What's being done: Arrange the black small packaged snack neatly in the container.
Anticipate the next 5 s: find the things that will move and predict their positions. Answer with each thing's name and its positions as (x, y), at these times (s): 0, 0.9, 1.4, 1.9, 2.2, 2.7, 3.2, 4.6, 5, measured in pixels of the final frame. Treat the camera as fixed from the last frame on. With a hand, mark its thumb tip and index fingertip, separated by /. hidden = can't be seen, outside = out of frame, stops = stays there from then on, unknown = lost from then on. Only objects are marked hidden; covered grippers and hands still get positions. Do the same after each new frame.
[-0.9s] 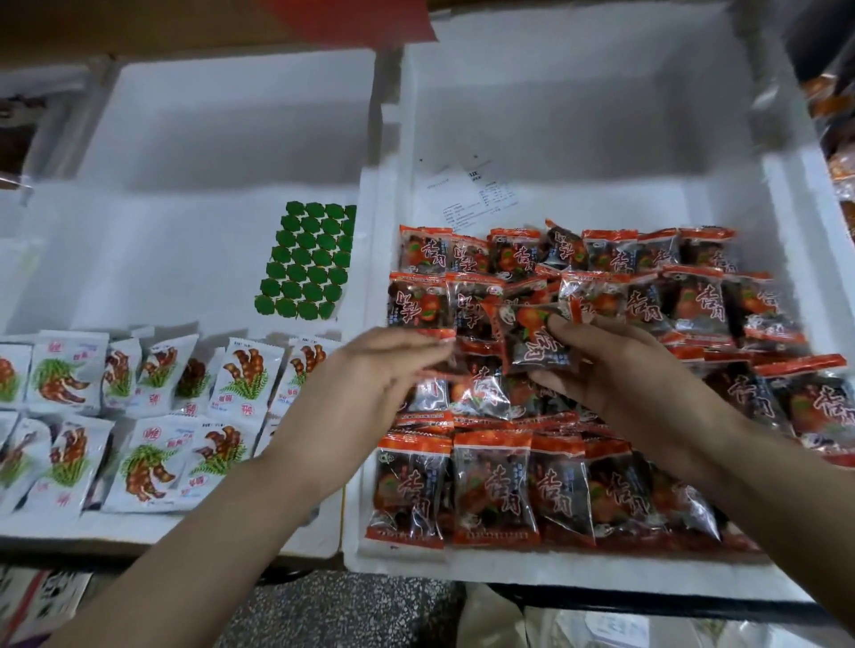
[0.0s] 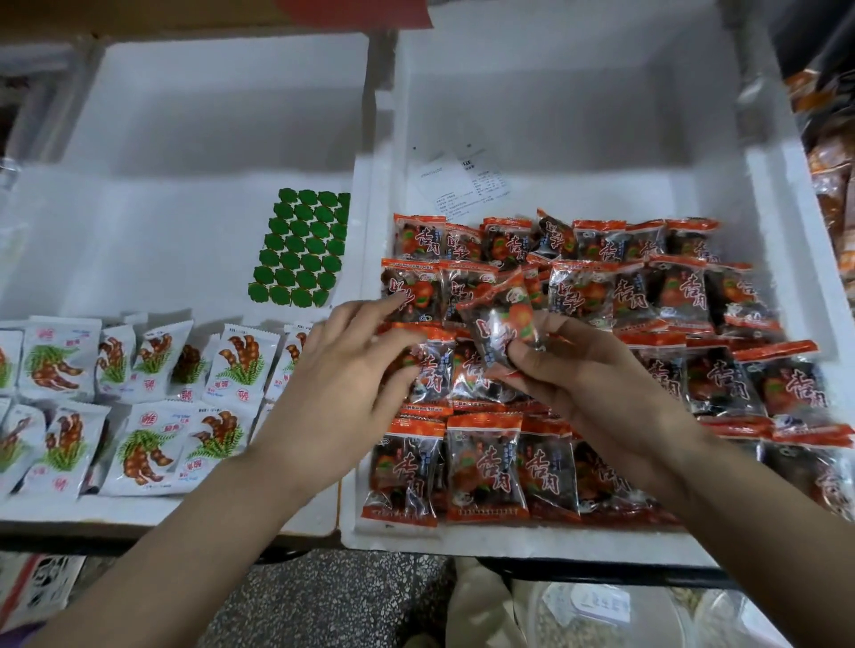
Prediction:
black snack packet with red edges: (505, 321) (474, 364) (471, 375) (478, 384) stops
black snack packet with red edges: (485, 466) (485, 466) (485, 466) (484, 468) (605, 383) (581, 366) (562, 367) (678, 378) (652, 204)
left hand: (430, 369)/(427, 331) (416, 379)/(441, 317) (440, 393)/(456, 336) (448, 410)/(480, 357) (458, 423)/(462, 374) (462, 419)/(485, 360) (455, 418)/(489, 358) (500, 404)/(520, 344) (555, 283)/(561, 231)
right hand: (511, 350)/(500, 320) (470, 335)/(465, 326) (465, 349)/(482, 309) (473, 467)/(506, 417) (583, 385)/(605, 358) (532, 364)/(561, 304) (552, 406)/(536, 346) (684, 381)/(713, 344) (658, 197)/(666, 187)

